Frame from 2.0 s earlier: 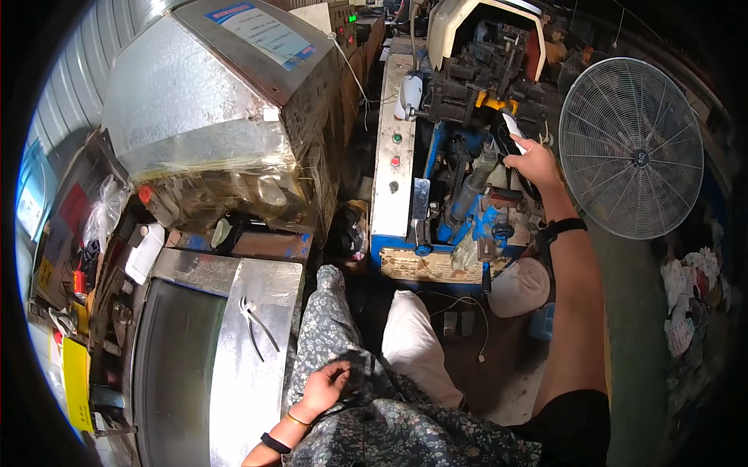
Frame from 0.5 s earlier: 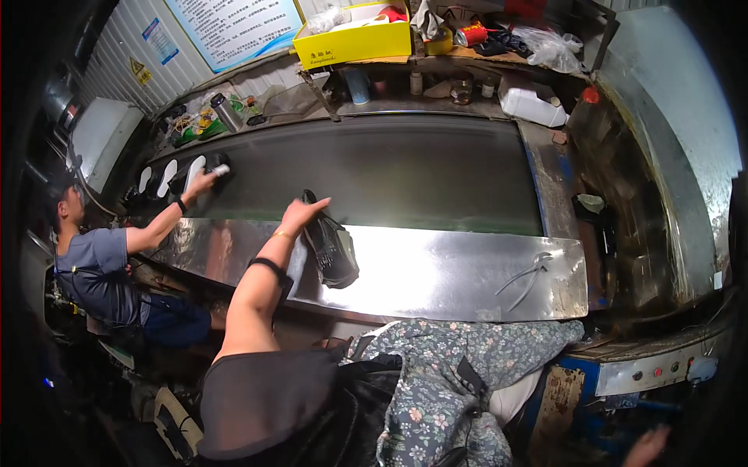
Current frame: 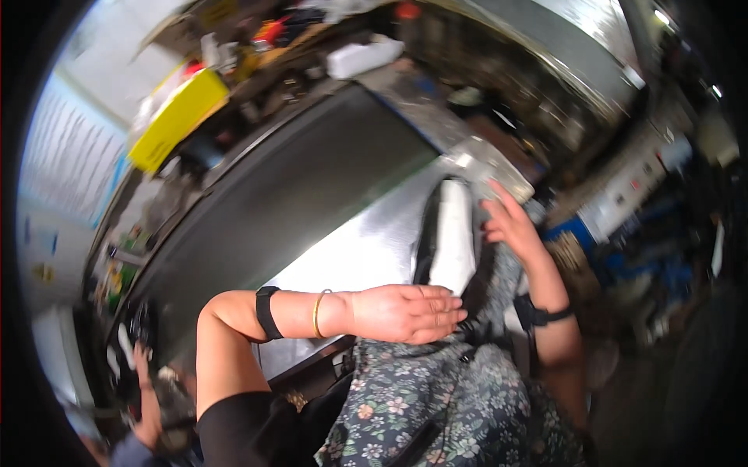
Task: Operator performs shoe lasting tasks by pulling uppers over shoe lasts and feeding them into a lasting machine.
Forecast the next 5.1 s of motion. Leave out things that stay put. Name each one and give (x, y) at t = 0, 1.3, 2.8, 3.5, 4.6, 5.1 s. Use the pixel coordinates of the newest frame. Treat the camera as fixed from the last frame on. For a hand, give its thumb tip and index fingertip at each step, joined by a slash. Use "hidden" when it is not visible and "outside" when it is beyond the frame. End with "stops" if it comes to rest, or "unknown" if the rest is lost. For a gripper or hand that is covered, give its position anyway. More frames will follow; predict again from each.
black shoe on a last: hidden (698, 282) (698, 282) (698, 282) (493, 291) (539, 299)
black shoe on a last: (448, 243) (491, 298) (493, 290) (471, 272) (424, 228) (424, 228)
left hand: (431, 326)/(453, 322) (502, 267)/(501, 246) (511, 217)/(499, 230) (470, 281)/(450, 247) (518, 260)/(520, 241) (553, 320)/(563, 271)
right hand: (490, 201)/(490, 185) (508, 277)/(494, 286) (525, 225)/(510, 236) (538, 225)/(528, 216) (524, 276)/(507, 274) (579, 281)/(549, 275)

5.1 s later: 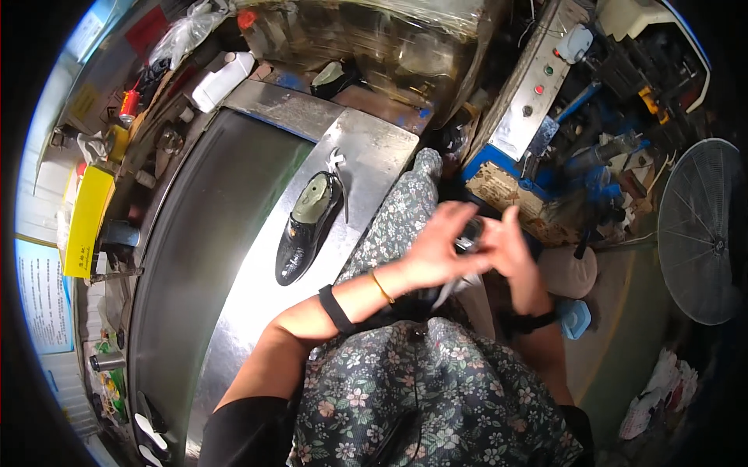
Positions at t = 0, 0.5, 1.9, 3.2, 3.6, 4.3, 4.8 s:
black shoe on a last: (465, 243) (420, 184) (353, 84) stops
black shoe on a last: (309, 228) (317, 200) (652, 140) (665, 114) (663, 131) (667, 124) (657, 116)
left hand: (484, 263)/(474, 207) (325, 220)/(298, 194) (391, 259)/(393, 249) (327, 265)/(324, 255) (396, 294)/(412, 283) (395, 282)/(402, 269) (396, 275)/(405, 266)
right hand: (502, 209)/(465, 214) (461, 181)/(459, 169) (628, 159)/(645, 140) (652, 124)/(662, 113) (381, 281)/(374, 259) (636, 106)/(645, 101) (652, 122)/(663, 108)

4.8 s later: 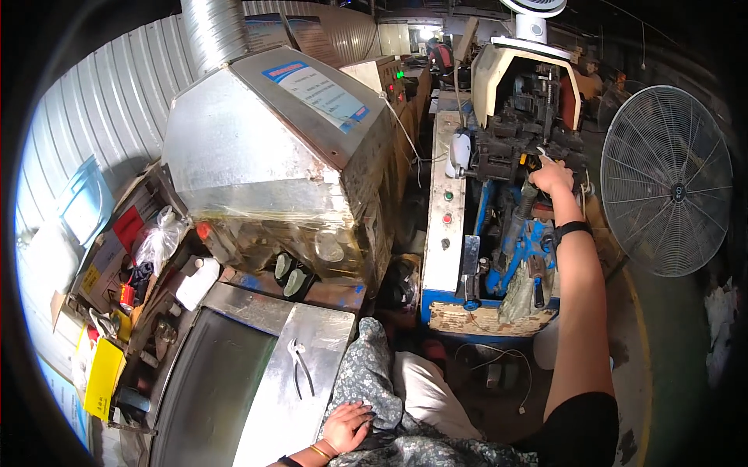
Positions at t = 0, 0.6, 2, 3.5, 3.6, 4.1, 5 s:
black shoe on a last: (543, 167) (542, 174) (364, 331) (314, 282) stops
black shoe on a last: hidden hidden outside (322, 440) (324, 435) (333, 418) (356, 417)
left hand: (366, 426)/(371, 418) (367, 428)/(371, 420) (276, 449)/(265, 443) (350, 371)/(367, 375) (363, 369)/(379, 372) (361, 371)/(377, 371) (363, 386)/(360, 372)
right hand: (538, 180)/(544, 156) (532, 189)/(545, 167) (377, 333)/(380, 323) (361, 398)/(358, 384) (368, 398)/(367, 383) (367, 390)/(366, 378) (372, 395)/(382, 387)

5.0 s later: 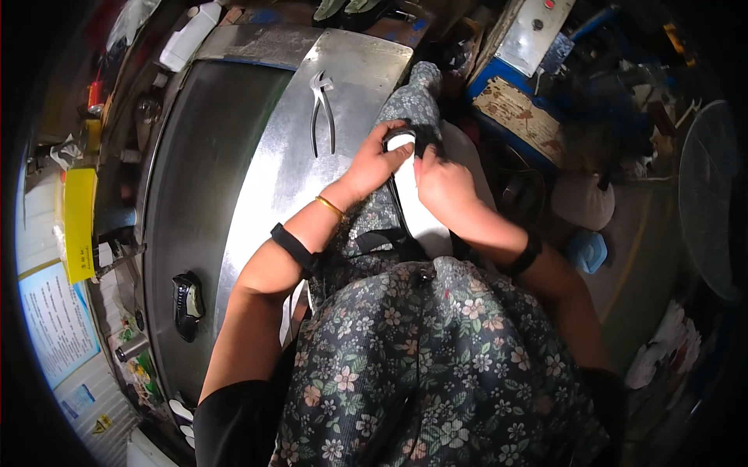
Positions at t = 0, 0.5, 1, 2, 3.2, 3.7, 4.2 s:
black shoe on a last: (415, 196) (401, 186) (385, 182) (429, 144) hidden (673, 33) hidden
black shoe on a last: (187, 306) (187, 306) (187, 306) (187, 306) (187, 306) (187, 306) (182, 277)
left hand: (410, 147)/(406, 127) (372, 136)/(374, 151) (372, 176)/(361, 172) (392, 100)/(392, 103) (429, 188)/(431, 177) (357, 194)/(358, 186) (200, 296)/(177, 298)
right hand: (418, 163)/(430, 154) (403, 165)/(421, 139) (397, 170)/(418, 144) (435, 206)/(445, 150) (656, 86)/(668, 70) (652, 50)/(655, 36) unknown

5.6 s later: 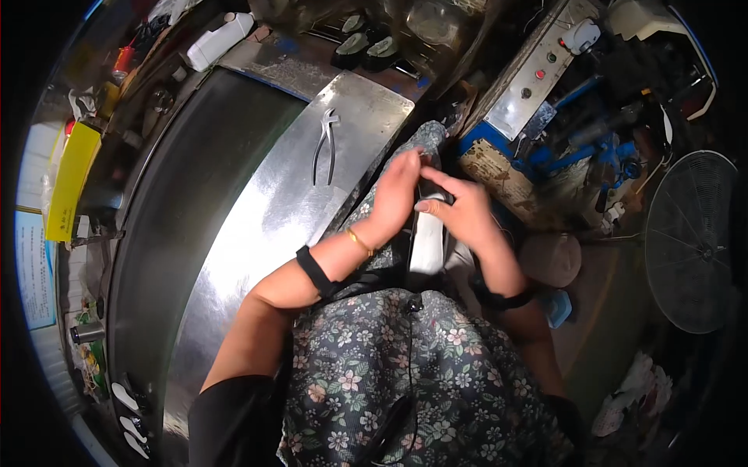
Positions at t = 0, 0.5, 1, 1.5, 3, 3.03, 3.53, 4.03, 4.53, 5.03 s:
black shoe on a last: (666, 134) (666, 134) (666, 134) (666, 134) (666, 134) (666, 134) (652, 131) (375, 218) (355, 211) (393, 213)
black shoe on a last: (428, 228) (401, 216) (412, 212) (381, 215) (341, 190) (323, 179) (285, 180) stops
metal lasting pliers: (326, 142) (326, 142) (326, 142) (326, 142) (326, 142) (326, 142) (326, 142) (326, 142) (338, 124) (439, 183)
left hand: (429, 175)/(431, 168) (399, 185)/(395, 165) (403, 180)/(397, 162) (363, 169)/(357, 190) (339, 213)/(306, 184) (329, 210)/(288, 177) (330, 229)/(320, 201) (376, 192)/(351, 153) (371, 206)/(333, 164) (417, 211)/(409, 156)
right hand: (421, 208)/(431, 180) (419, 202)/(398, 220) (411, 200)/(407, 200) (387, 210)/(402, 197) (432, 123)/(421, 117) (445, 125)/(440, 114) (624, 156)/(647, 140) (403, 179)/(405, 172) (337, 151)/(346, 137) (457, 215)/(448, 215)

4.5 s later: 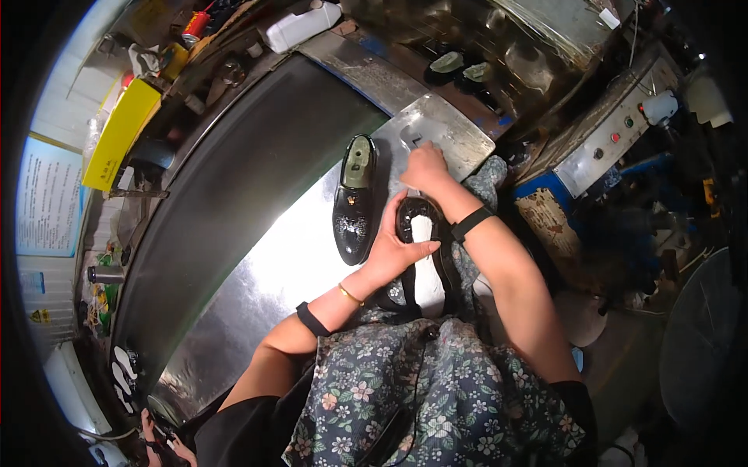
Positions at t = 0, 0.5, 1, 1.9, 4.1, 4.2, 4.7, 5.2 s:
black shoe on a last: (424, 257) (457, 264) (465, 273) (461, 271) (414, 55) stops
black shoe on a last: (355, 198) (355, 198) (355, 198) (355, 198) (359, 206) (344, 198) (617, 227) (704, 224)
metal lasting pliers: (414, 146) (508, 246) (508, 267) (503, 242) (409, 154) stops
left hand: (435, 247)/(406, 193) (477, 261)/(481, 202) (476, 265)/(491, 209) (477, 263)/(483, 210) (381, 178)/(366, 137) (353, 180)/(333, 158) (480, 280)/(493, 259) (442, 283)/(449, 278)
right hand: (408, 173)/(419, 161) (514, 276)/(505, 272) (510, 281)/(518, 287) (495, 259)/(506, 270) (518, 254)/(517, 250) (483, 228)/(482, 222) (598, 289)/(627, 250) (686, 250)/(701, 228)

